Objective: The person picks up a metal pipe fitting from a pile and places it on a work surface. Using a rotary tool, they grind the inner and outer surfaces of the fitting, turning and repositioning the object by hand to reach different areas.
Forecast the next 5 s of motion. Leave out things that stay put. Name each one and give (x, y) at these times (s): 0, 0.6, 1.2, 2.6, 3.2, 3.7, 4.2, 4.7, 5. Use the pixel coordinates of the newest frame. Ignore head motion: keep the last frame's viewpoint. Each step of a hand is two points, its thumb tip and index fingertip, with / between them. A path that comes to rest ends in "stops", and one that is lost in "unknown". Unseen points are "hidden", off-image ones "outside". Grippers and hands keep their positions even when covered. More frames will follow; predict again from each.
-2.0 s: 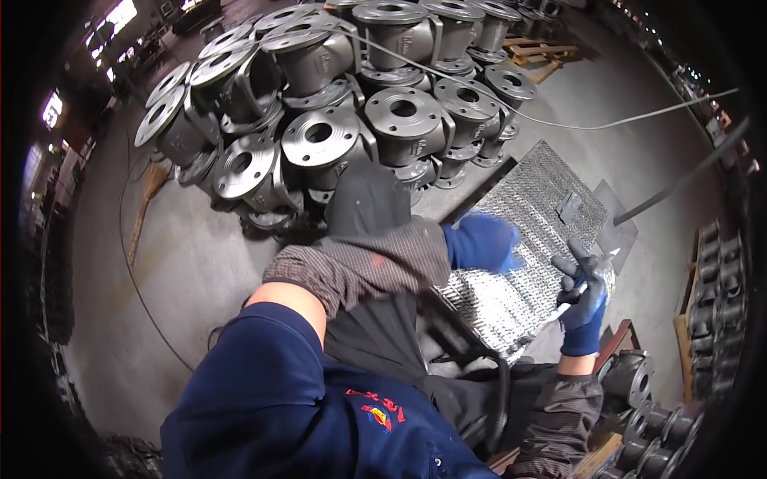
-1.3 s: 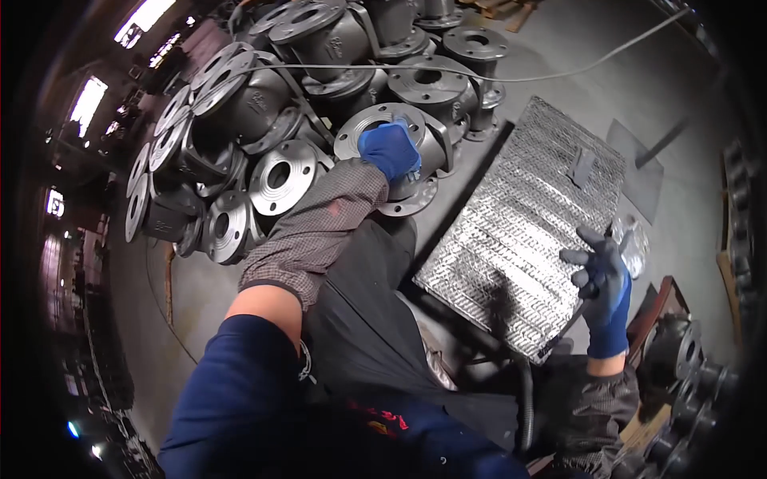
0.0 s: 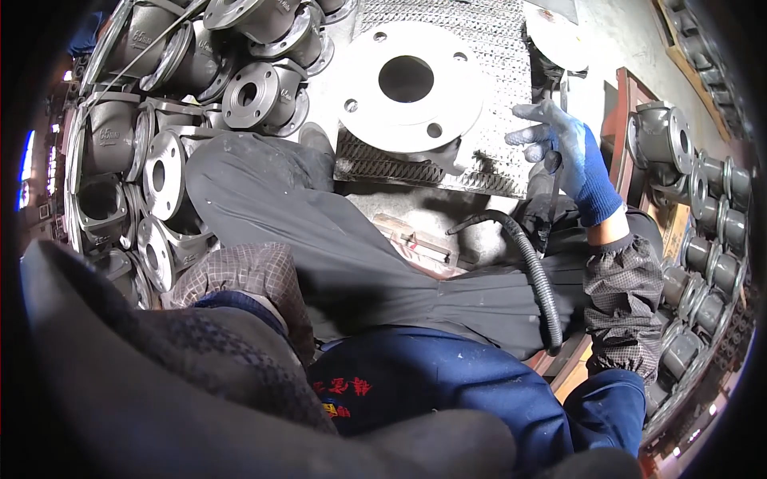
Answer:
flanged metal pipe fitting: (409, 98) (409, 98) (475, 135) (462, 120) (461, 99) (458, 63) (450, 66) (395, 97) (394, 95)
long thin metal scraper: (560, 150) (540, 135) (557, 118) (577, 95) (567, 83) (582, 95) (554, 116) (499, 112) (492, 118)
left hand: (398, 257)/(458, 215) (348, 29)/(338, 22) (469, 93)/(453, 86) (373, 107)/(392, 90) (375, 65)/(374, 55) (433, 106)/(400, 30) (413, 109)/(378, 37) (320, 128)/(333, 137) (330, 129)/(324, 116)
right hand: (553, 98)/(521, 114) (526, 88)/(503, 98) (527, 129)/(524, 100) (556, 79)/(538, 53) (549, 63)/(527, 39) (585, 33)/(553, 23) (541, 85)/(529, 84) (483, 85)/(472, 72) (479, 81)/(470, 71)

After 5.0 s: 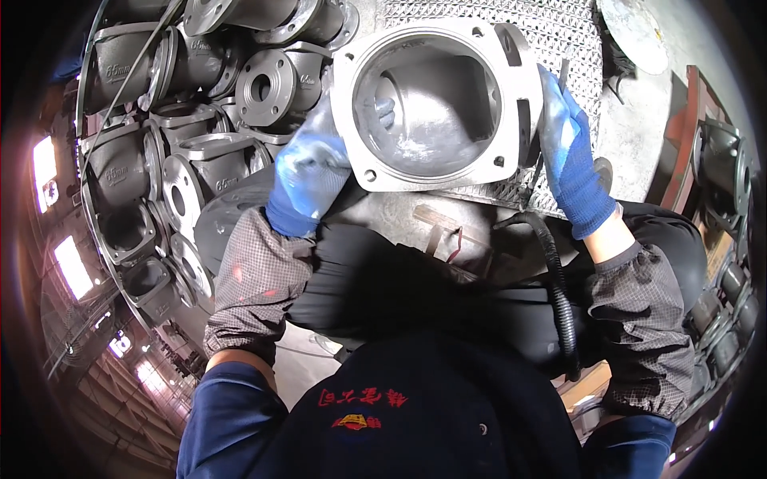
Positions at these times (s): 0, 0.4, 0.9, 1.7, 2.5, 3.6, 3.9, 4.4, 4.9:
rotary grinder with flexible shaft: (506, 222) (506, 222) (507, 243) (409, 247) (436, 228) (445, 246) (451, 246) (438, 242) (449, 247)
long thin metal scraper: (551, 134) (614, 157) (557, 237) (496, 254) (486, 240) (491, 244) (501, 246) (567, 235) (564, 263)
left hand: (356, 152)/(348, 135) (343, 120)/(335, 73) (303, 85)/(313, 66) (433, 206)/(462, 205) (465, 192)/(453, 208) (471, 201)/(468, 199) (477, 206)/(488, 210) (456, 185)/(467, 198) (451, 184)/(467, 198)
right hand: (539, 87)/(527, 66) (606, 116)/(591, 116) (507, 239)/(512, 231) (489, 279)/(477, 245) (457, 250)/(459, 237) (461, 266)/(452, 256) (465, 260)/(459, 246) (590, 159)/(542, 167) (542, 210)/(524, 215)

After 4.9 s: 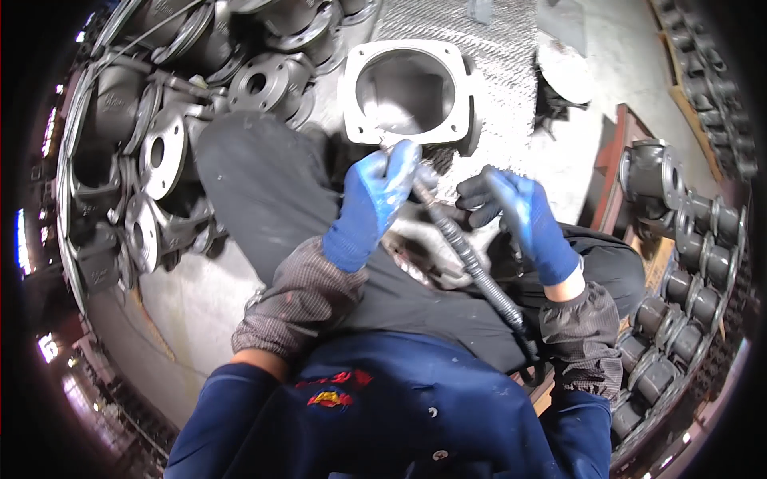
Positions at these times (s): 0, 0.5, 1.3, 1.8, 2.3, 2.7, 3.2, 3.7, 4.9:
flanged metal pipe fitting: (411, 96) (411, 96) (406, 97) (408, 103) (407, 99) (403, 102) (404, 88) (390, 112) (424, 78)
rotary grinder with flexible shaft: (415, 182) (392, 156) (411, 123) (396, 128) (399, 117) (514, 111) (492, 105) (482, 120) (435, 124)
long thin metal scraper: (509, 222) (445, 219) (425, 107) (414, 116) (430, 118) (520, 130) (497, 100) (480, 137) (472, 134)
left hand: (413, 149)/(424, 171) (392, 129)/(421, 150) (343, 105)/(338, 81) (340, 120)/(336, 89) (342, 117)/(338, 83) (333, 75)/(354, 69) (331, 44)/(339, 44) (320, 61)/(341, 59) (382, 39)/(385, 34)
right hand: (486, 172)/(470, 189) (405, 211)/(417, 212) (409, 137)/(406, 140) (380, 138)/(391, 139) (396, 122)/(396, 124) (505, 100)/(503, 98) (480, 68)/(473, 71) (462, 93)/(450, 89) (442, 125)/(424, 113)

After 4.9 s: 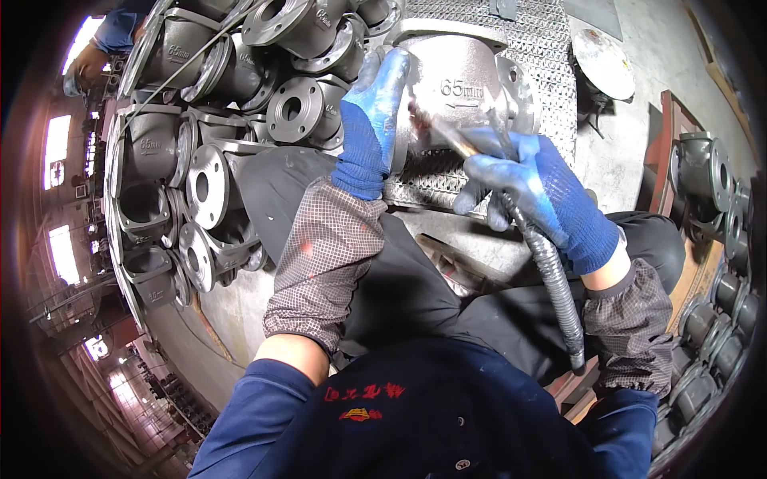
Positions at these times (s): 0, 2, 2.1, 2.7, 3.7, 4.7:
flanged metal pipe fitting: (458, 93) (494, 111) (491, 110) (504, 115) (500, 109) (501, 108)
rotary grinder with flexible shaft: (469, 153) (475, 198) (473, 205) (483, 199) (549, 157) (399, 113)
long thin metal scraper: (508, 162) (489, 216) (488, 219) (508, 223) (588, 215) (622, 138)
left hand: (404, 63)/(407, 54) (425, 48)/(456, 55) (423, 49)/(453, 54) (435, 67)/(459, 66) (436, 78)/(448, 73) (440, 124)/(433, 86)
right hand: (475, 157)/(458, 138) (471, 196)/(464, 173) (473, 207)/(468, 183) (483, 208)/(481, 188) (559, 179)/(550, 158) (616, 147)/(613, 140)

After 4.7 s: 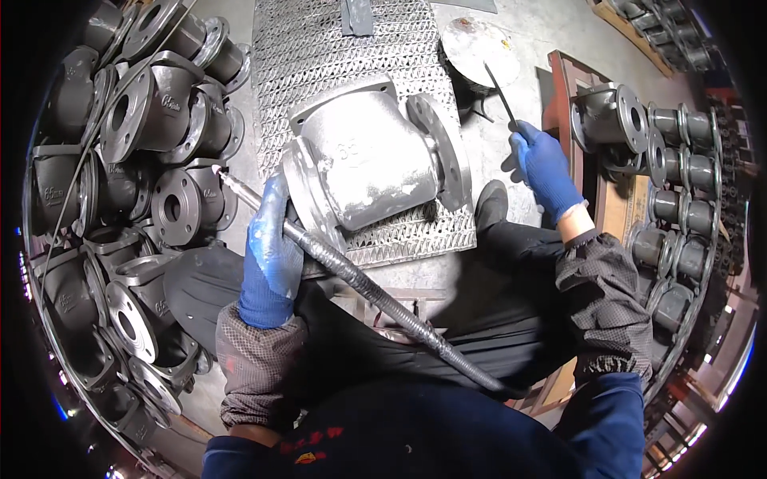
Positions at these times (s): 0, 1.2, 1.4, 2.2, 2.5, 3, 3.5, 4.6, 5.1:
flanged metal pipe fitting: (372, 162) (375, 159) (374, 165) (382, 175) (384, 171) (390, 171) (395, 173) (390, 192) (390, 191)
rotary grinder with flexible shaft: (266, 210) (273, 198) (286, 224) (304, 247) (305, 246) (307, 245) (312, 253) (315, 272) (313, 272)
long thin metal scraper: (516, 129) (529, 146) (527, 156) (402, 252) (384, 241) (356, 251) (357, 250) (378, 270) (380, 275)
left hand: (311, 206)/(292, 163) (306, 202)/(303, 172) (315, 225)/(310, 197) (325, 247)/(333, 228) (331, 251)/(337, 232) (302, 243)/(337, 242) (314, 251)/(336, 242) (349, 271)/(349, 260) (348, 272)/(348, 256)
right hand: (512, 143)/(506, 133) (526, 125)/(504, 124) (537, 155)/(504, 136) (410, 263)/(378, 231) (395, 269)/(375, 247) (376, 302)/(358, 271) (377, 297)/(358, 245) (408, 308)/(383, 267) (410, 309)/(385, 274)

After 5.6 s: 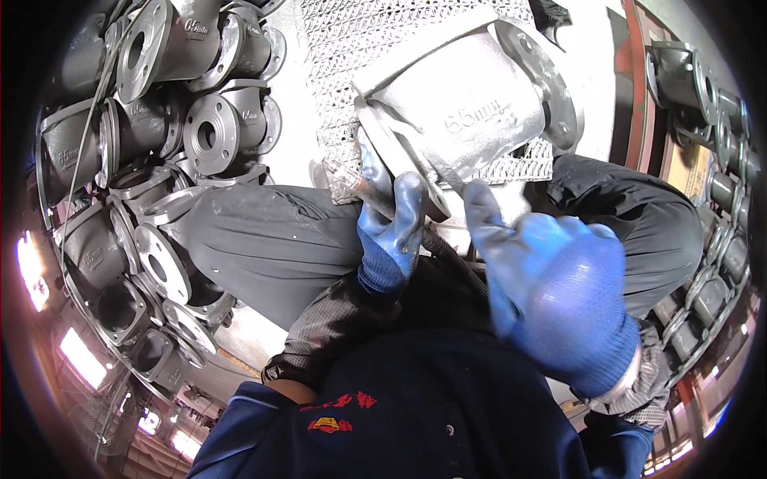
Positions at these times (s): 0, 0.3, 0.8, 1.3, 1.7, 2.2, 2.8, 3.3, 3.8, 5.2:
long thin metal scraper: (472, 201) (636, 83) (592, 71) (615, 70) (522, 212) (463, 200) (479, 210) (505, 225) (524, 205) (523, 192)
left hand: (410, 194)/(412, 181) (406, 190)/(417, 194) (388, 192)/(393, 183) (400, 196)/(407, 185) (408, 203)/(402, 174) (409, 199)/(407, 179) (379, 200)/(411, 183) (358, 199)/(405, 184) (399, 207)/(417, 186) (411, 193)/(426, 189)
right hand: (513, 249)/(488, 199) (635, 88)/(626, 61) (591, 65)/(582, 47) (614, 70)/(603, 51) (552, 259)/(545, 217) (485, 243)/(465, 187) (487, 222)/(466, 183) (511, 222)/(474, 190) (553, 196)/(491, 148) (533, 188)/(485, 165)

